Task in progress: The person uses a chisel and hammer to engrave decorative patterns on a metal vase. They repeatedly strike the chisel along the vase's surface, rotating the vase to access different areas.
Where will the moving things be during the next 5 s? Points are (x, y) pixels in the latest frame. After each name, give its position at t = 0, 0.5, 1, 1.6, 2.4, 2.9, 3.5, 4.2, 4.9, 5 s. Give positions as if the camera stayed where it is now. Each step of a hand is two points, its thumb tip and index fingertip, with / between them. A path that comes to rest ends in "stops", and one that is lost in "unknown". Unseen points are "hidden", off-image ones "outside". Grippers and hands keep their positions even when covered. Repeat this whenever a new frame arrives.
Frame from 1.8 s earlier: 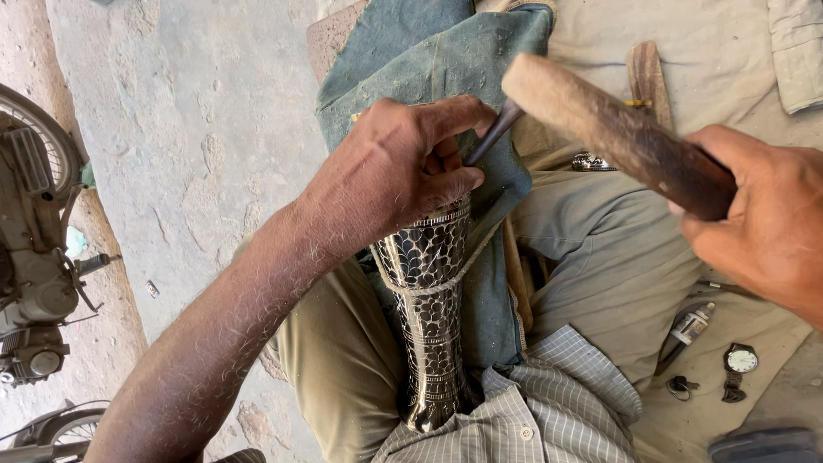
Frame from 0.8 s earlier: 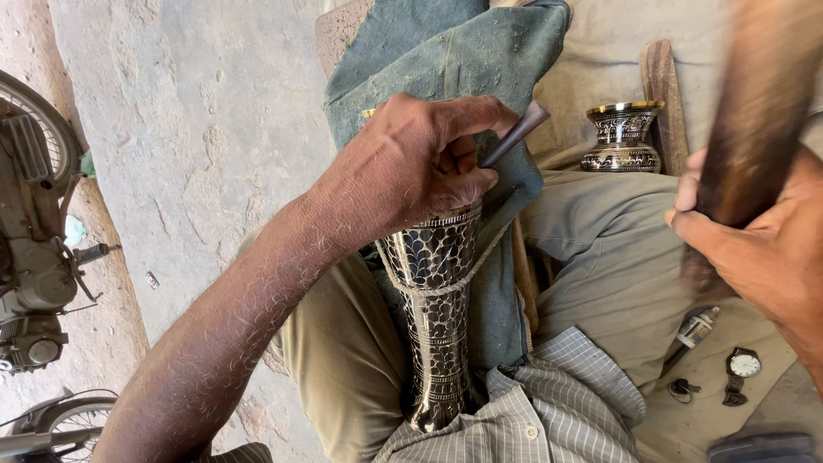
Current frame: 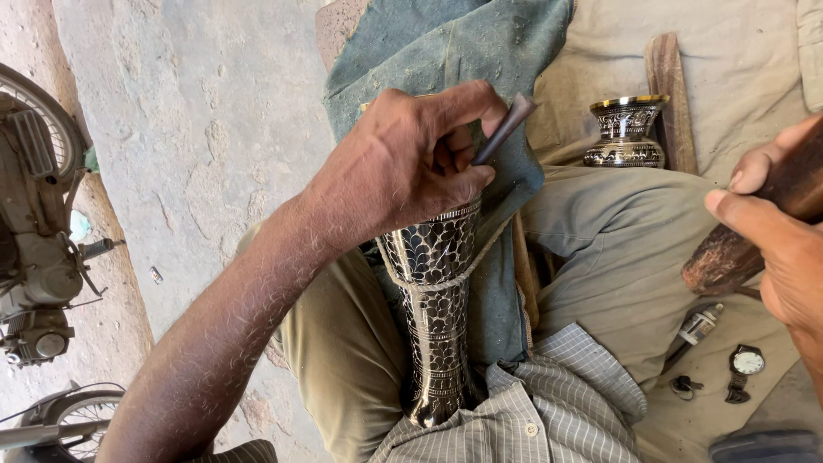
metal chisel: (502, 131) (517, 151) (498, 125) (525, 135) (509, 128) (522, 132) (521, 123) (524, 115) (531, 119) (531, 121)
wooden mallet stick: (772, 206) (662, 159) (770, 195) (772, 186) (806, 169) (822, 80) (707, 120) outside outside (744, 106)
left hand: (487, 171)/(492, 126) (499, 187)/(515, 150) (485, 169)/(486, 116) (501, 170)/(526, 110) (500, 164)/(504, 129) (506, 177)/(515, 119) (508, 163)/(520, 97) (510, 161)/(523, 94) (513, 167)/(530, 94) (519, 168)/(538, 93)
right hand: (722, 205)/(762, 164) (666, 232)/(675, 195) (715, 193)/(752, 150) (697, 222)/(709, 193) (705, 225)/(747, 194) (751, 192)/(759, 149) (737, 203)/(742, 169) (758, 183)/(787, 150) (779, 185)/(779, 197) (779, 187)/(782, 184)

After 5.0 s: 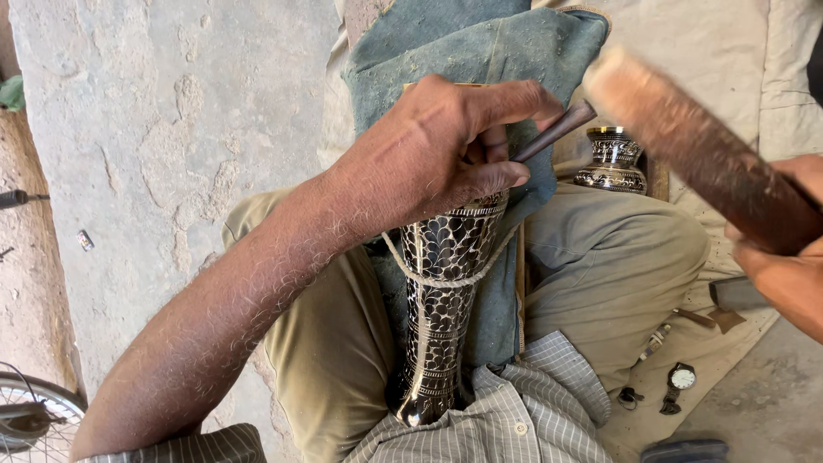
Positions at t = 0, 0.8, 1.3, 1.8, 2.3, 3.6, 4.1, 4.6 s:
metal chisel: (552, 134) (533, 122) (540, 119) (544, 120) (550, 124) (526, 119) (532, 121) (537, 121)
wooden mallet stick: (701, 154) (814, 173) outside (811, 111) (725, 136) outside (760, 98) outside
left hand: (531, 177)/(565, 107) (517, 178)/(531, 108) (524, 171)/(535, 108) (521, 171)/(535, 112) (532, 176)/(556, 106) (513, 172)/(531, 103) (516, 174)/(538, 102) (524, 171)/(538, 108)
right hand: (720, 229)/(722, 227) (731, 191)/(747, 192) (741, 204)/(745, 198) (738, 202)/(749, 172) (727, 201)/(733, 192) (761, 194)/(772, 188) (741, 201)/(757, 195) (746, 234)/(759, 212)

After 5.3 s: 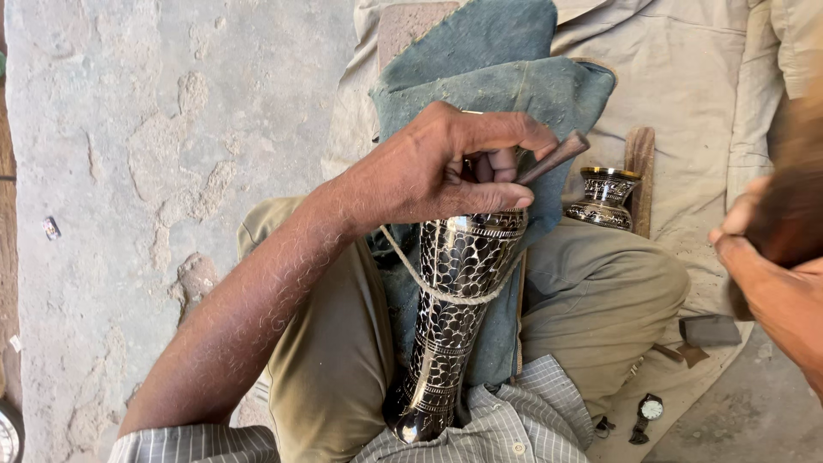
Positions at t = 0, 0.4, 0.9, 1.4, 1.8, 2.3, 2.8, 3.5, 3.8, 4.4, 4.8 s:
metal chisel: (550, 159) (553, 164) (556, 167) (548, 163) (546, 188) (425, 135) (381, 136) (370, 141) (451, 144) (535, 140) (526, 174)
wooden mallet stick: (793, 193) (733, 157) (789, 232) (791, 230) (775, 220) (817, 312) (660, 399) (649, 411) (672, 422) (665, 270) (717, 222)
left hand: (529, 199)/(553, 148) (530, 205)/(559, 150) (532, 206)/(569, 148) (525, 201)/(550, 143) (516, 229)/(544, 176) (434, 184)/(429, 155) (398, 178)/(381, 142) (389, 180)/(379, 146) (457, 187)/(454, 146) (511, 181)/(537, 128) (503, 208)/(523, 160)
right hand: (730, 239)/(731, 239) (730, 240)/(736, 232) (738, 225)/(756, 215) (718, 235)/(745, 256) (677, 280)/(694, 280) (713, 296)/(736, 294) (605, 402)/(639, 392) (603, 392)/(661, 397) (638, 395)/(675, 393) (567, 329)/(582, 304) (604, 307)/(621, 283)

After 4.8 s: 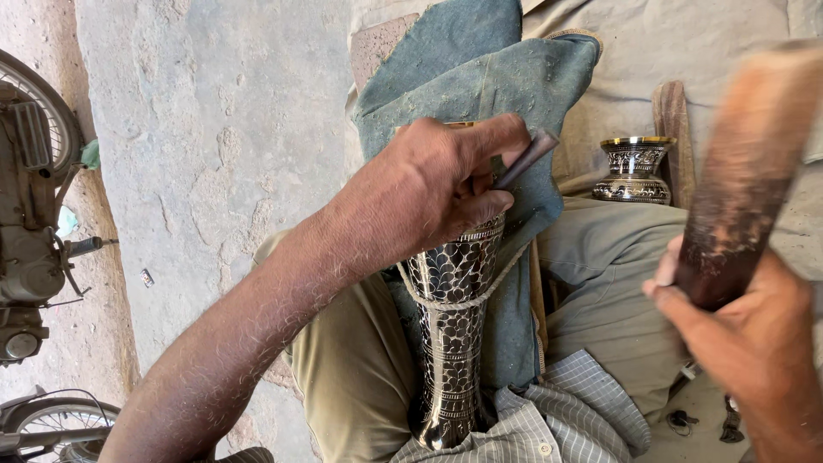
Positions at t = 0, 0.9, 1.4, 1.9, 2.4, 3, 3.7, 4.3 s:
metal chisel: (523, 162) (511, 169) (531, 174) (538, 160) (430, 299) hidden hidden hidden
wooden mallet stick: (739, 180) (769, 182) (679, 186) (630, 188) (568, 312) stops
tall engraved black metal vase: (453, 280) (453, 280) (453, 280) (453, 280) (449, 259) (400, 260) (427, 258) (432, 265)
left hand: (506, 202)/(517, 149) (509, 208)/(522, 154) (526, 208)/(540, 156) (535, 188)/(557, 137) (464, 317)/(423, 279) (408, 314)/(360, 274) (427, 311)/(391, 256) (393, 296)/(388, 271)
right hand: (656, 290)/(671, 261) (679, 267)/(695, 254) unknown

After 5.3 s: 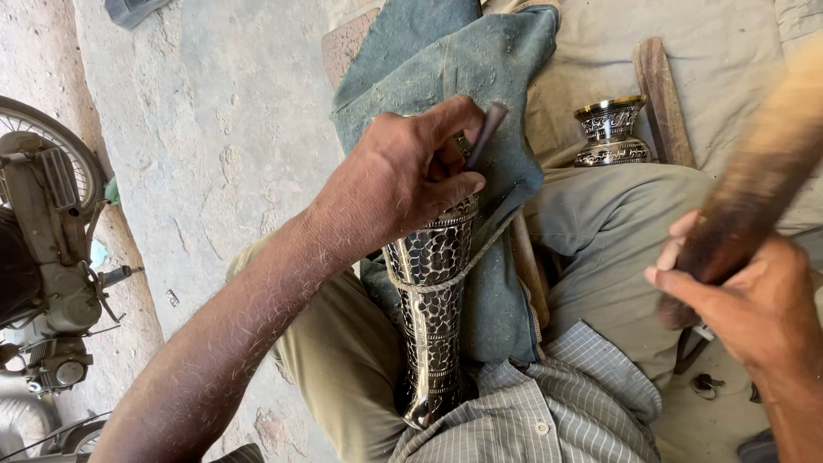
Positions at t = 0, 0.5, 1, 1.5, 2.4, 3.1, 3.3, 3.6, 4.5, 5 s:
metal chisel: (484, 136) (496, 145) (503, 138) (506, 143) (512, 147) (477, 136) (493, 146) (494, 145) (494, 138) (502, 139)
wooden mallet stick: (752, 186) (708, 114) (704, 119) (637, 152) (646, 156) (756, 140) (676, 104) (637, 130) (660, 142) (755, 113)
left hand: (478, 182)/(477, 142) (482, 189)/(497, 126) (492, 179)/(507, 125) (491, 184)/(509, 125) (498, 189)/(522, 121) (476, 181)/(471, 138) (484, 184)/(493, 121) (484, 190)/(498, 125) (488, 183)/(499, 115) (493, 182)/(506, 117)
right hand: (664, 272)/(681, 247) (680, 218)/(684, 189) (692, 219)/(681, 177) (683, 222)/(681, 182) (688, 221)/(694, 185) (711, 217)/(722, 184) (707, 193)/(714, 170) (691, 194)/(692, 175) (720, 198)/(736, 195) (717, 210)/(719, 188)

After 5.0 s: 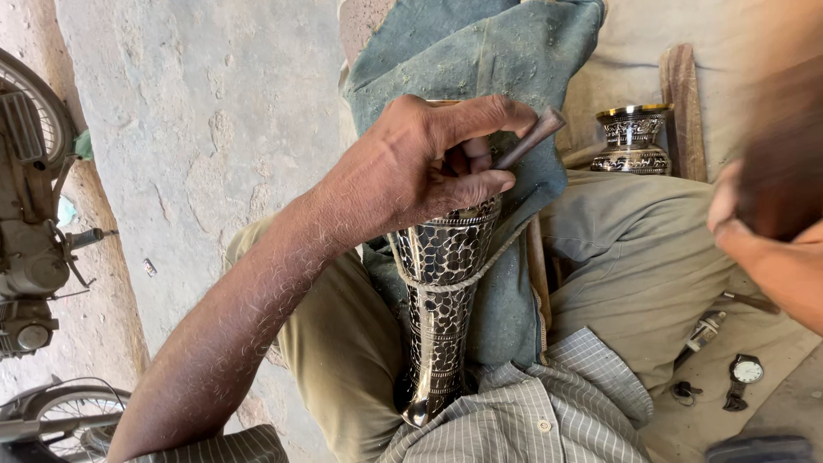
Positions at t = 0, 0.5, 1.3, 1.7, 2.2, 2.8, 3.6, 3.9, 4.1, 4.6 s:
metal chisel: (527, 141) (528, 149) (518, 150) (521, 168) (523, 165) (524, 157) (442, 381) hidden hidden hidden
wooden mallet stick: (784, 141) (676, 156) (773, 223) (749, 163) (668, 182) (759, 149) (603, 293) (630, 291) (659, 297) (639, 292)
tall engraved black metal vase: (441, 261) (441, 261) (441, 261) (441, 261) (441, 261) (441, 261) (441, 261) (451, 233) (454, 190) (445, 172)
left hand: (513, 186)/(535, 119) (515, 193)/(545, 121) (508, 193)/(514, 146) (510, 200)/(518, 151) (512, 197)/(527, 146) (511, 188)/(522, 156) (424, 375)/(443, 357) (446, 377)/(462, 357) (439, 368)/(461, 341) (440, 359)/(457, 326)
right hand: (718, 228)/(723, 207) (712, 216)/(717, 197) (729, 230)/(747, 214) (709, 237)/(718, 211) (675, 251)/(687, 215) (689, 231)/(708, 208) (613, 341)/(644, 296) (618, 334)/(659, 309) (629, 336)/(679, 316) (616, 327)/(655, 300)

